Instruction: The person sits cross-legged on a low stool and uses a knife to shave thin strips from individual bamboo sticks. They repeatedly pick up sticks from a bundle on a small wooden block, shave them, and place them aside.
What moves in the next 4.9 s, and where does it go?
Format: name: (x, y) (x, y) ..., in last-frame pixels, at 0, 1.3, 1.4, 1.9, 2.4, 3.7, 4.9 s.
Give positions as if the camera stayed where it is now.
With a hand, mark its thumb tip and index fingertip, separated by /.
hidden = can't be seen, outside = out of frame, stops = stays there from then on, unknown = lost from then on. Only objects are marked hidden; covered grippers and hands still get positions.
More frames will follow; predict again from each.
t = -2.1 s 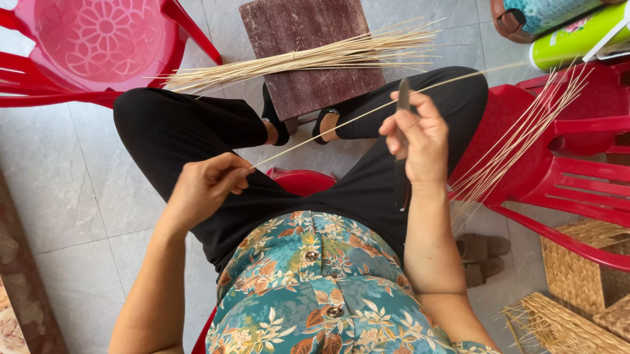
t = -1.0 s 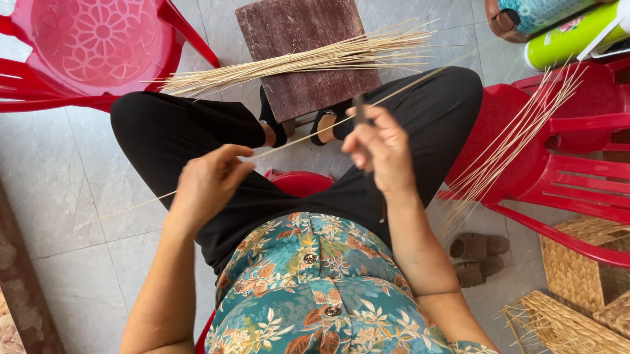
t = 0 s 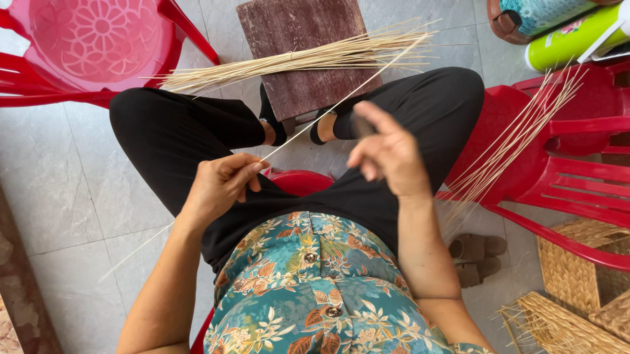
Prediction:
black-handled knife: (374, 152) (336, 166) (346, 159) (424, 153) (347, 158) (353, 151) (458, 174)
thin bamboo stick: (262, 161) (304, 149) (309, 143) (289, 151) (308, 147) (341, 125) (496, 73)
left hand: (260, 165)/(267, 165) (294, 159)/(303, 153) (288, 156)/(296, 155) (261, 163)/(267, 164) (289, 157)/(295, 158) (294, 153)/(300, 154) (368, 79)/(377, 59)
right hand: (367, 145)/(362, 108) (326, 155)/(318, 138) (340, 147)/(331, 127) (429, 116)/(425, 99) (339, 148)/(332, 130) (345, 143)/(337, 122) (460, 136)/(456, 124)

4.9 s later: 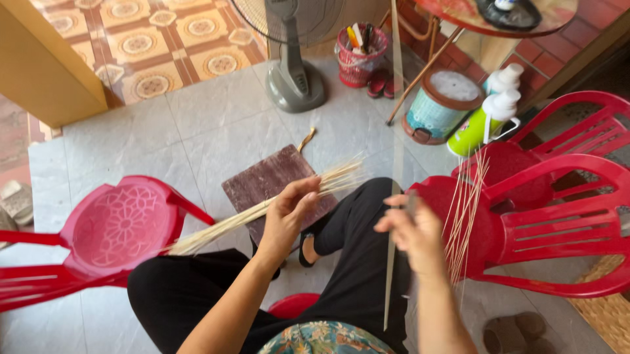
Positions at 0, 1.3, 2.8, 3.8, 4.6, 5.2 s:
black-handled knife: (409, 241) (398, 277) (337, 220) (325, 227) (316, 226) (307, 228)
thin bamboo stick: hidden hidden hidden (278, 196) (211, 268) (223, 266)
left hand: (313, 196)/(317, 183) (265, 219)/(264, 214) (262, 212)/(258, 216) (215, 251)/(219, 252) (170, 306)/(172, 306) (216, 276)/(221, 277)
right hand: (395, 213)/(391, 205) (410, 230)/(394, 235) (330, 206)/(322, 204) (316, 213)/(304, 207) (306, 205)/(302, 198) (298, 212)/(284, 202)

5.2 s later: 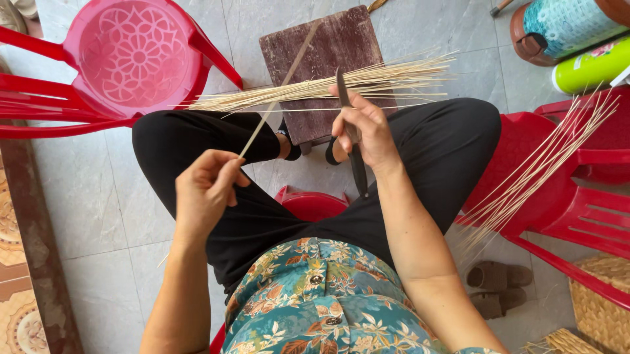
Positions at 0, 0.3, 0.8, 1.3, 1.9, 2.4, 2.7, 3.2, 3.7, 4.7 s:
black-handled knife: (351, 134) (338, 151) (396, 133) (407, 143) (374, 152) (454, 143) (361, 168) (395, 151) (427, 147) (415, 145)
thin bamboo stick: (246, 149) (299, 137) (291, 149) (257, 146) (317, 139) (290, 153) (304, 132) (303, 143) (260, 123) (290, 154)
left hand: (237, 159)/(242, 161) (263, 168)/(266, 172) (237, 180)/(240, 179) (221, 173)/(226, 174) (257, 171)/(260, 171) (234, 175)/(237, 175) (259, 159)/(262, 161) (249, 169)/(251, 169) (215, 161)/(220, 161) (234, 181)/(237, 181)
right hand: (347, 111)/(333, 91) (326, 136)/(317, 111) (393, 109)/(389, 89) (404, 117)/(410, 81) (366, 130)/(359, 113) (462, 111)/(464, 90) (353, 158)/(346, 122) (390, 128)/(385, 110) (428, 119)/(427, 95) (418, 120)/(423, 95)

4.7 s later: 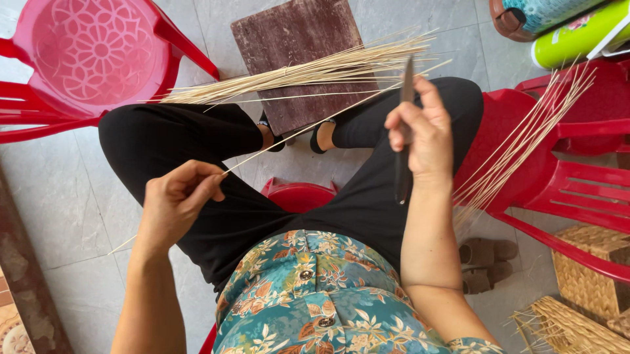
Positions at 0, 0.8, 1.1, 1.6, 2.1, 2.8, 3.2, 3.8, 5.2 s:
black-handled knife: (405, 130) (351, 154) (409, 132) (333, 172) (404, 143) (335, 204) (335, 179) (355, 169) (339, 173)
thin bamboo stick: (276, 145) (278, 147) (247, 155) (302, 143) (270, 153) (22, 66) (296, 125) (323, 133) (315, 145)
left hand: (218, 176)/(221, 176) (248, 165)/(247, 161) (214, 171)/(214, 168) (272, 164)/(272, 160) (228, 177)/(231, 175) (6, 61)/outside (260, 130)/(257, 126) (279, 165)/(288, 147) (278, 171)/(287, 168)
right hand: (407, 104)/(411, 78) (340, 132)/(331, 111) (413, 105)/(412, 83) (325, 159)/(316, 132) (405, 109)/(401, 89) (319, 192)/(294, 175) (319, 157)/(308, 118) (344, 146)/(333, 114) (329, 158)/(321, 135)

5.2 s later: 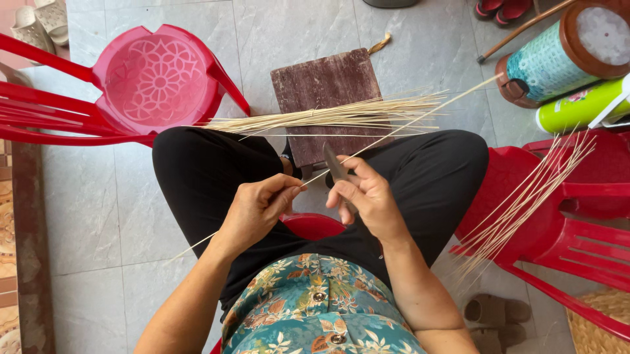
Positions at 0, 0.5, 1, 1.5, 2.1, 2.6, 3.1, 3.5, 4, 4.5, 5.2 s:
black-handled knife: (349, 197) (389, 177) (412, 172) (449, 170) (372, 193) (542, 208) (558, 238) (557, 208) (387, 168) (388, 160) (386, 160)
thin bamboo stick: (330, 170) (321, 169) (315, 175) (299, 182) (334, 161) (497, 199) (540, 228) hidden hidden hidden hidden
thin bamboo stick: (325, 136) (325, 136) (325, 136) (325, 136) (325, 136) hidden hidden hidden (280, 164) (279, 163) (321, 136)
left hand: (295, 190)/(303, 189) (277, 190)/(283, 190) (268, 194)/(274, 193) (249, 198)/(258, 196) (309, 177)/(315, 180) (360, 168)/(362, 163) (315, 177)/(329, 163) (309, 185)/(312, 179) (292, 186)/(292, 180) (287, 179)/(287, 175) (325, 152)/(334, 137)
right hand: (342, 182)/(335, 162) (381, 156)/(374, 141) (410, 149)/(404, 132) (457, 146)/(454, 129) (366, 179)/(360, 152) (558, 179)/(548, 184) (562, 212)/(558, 210) (570, 168)/(563, 162) (386, 137)/(366, 142) (403, 126)/(375, 130) (388, 131)/(374, 121)

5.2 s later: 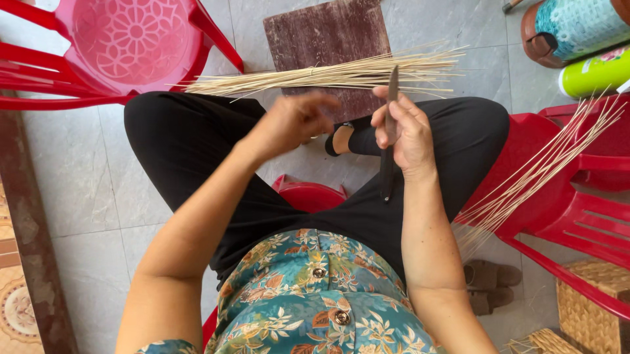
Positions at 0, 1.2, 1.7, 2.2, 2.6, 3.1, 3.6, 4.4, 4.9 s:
black-handled knife: (390, 134) (375, 149) (365, 149) (414, 133) (457, 134) (361, 178) (370, 164) (341, 176) (376, 165)
thin bamboo stick: (320, 106) (335, 82) (360, 106) (365, 114) (351, 141) (329, 102) (376, 109) (412, 93) (404, 97)
left hand: (324, 124)/(335, 107) (299, 126)/(310, 126) (293, 151)/(300, 151) (237, 187)/(249, 188) (210, 202)/(222, 206) (270, 162)/(283, 159) (277, 170)/(285, 173) (293, 169)/(299, 168) (278, 179)/(285, 180)
right hand: (395, 102)/(379, 90) (375, 125)/(355, 94) (359, 123)/(347, 100) (419, 100)/(414, 75) (475, 100)/(477, 73) (358, 163)/(346, 123) (363, 135)/(352, 116) (332, 160)/(319, 142) (368, 135)/(358, 121)

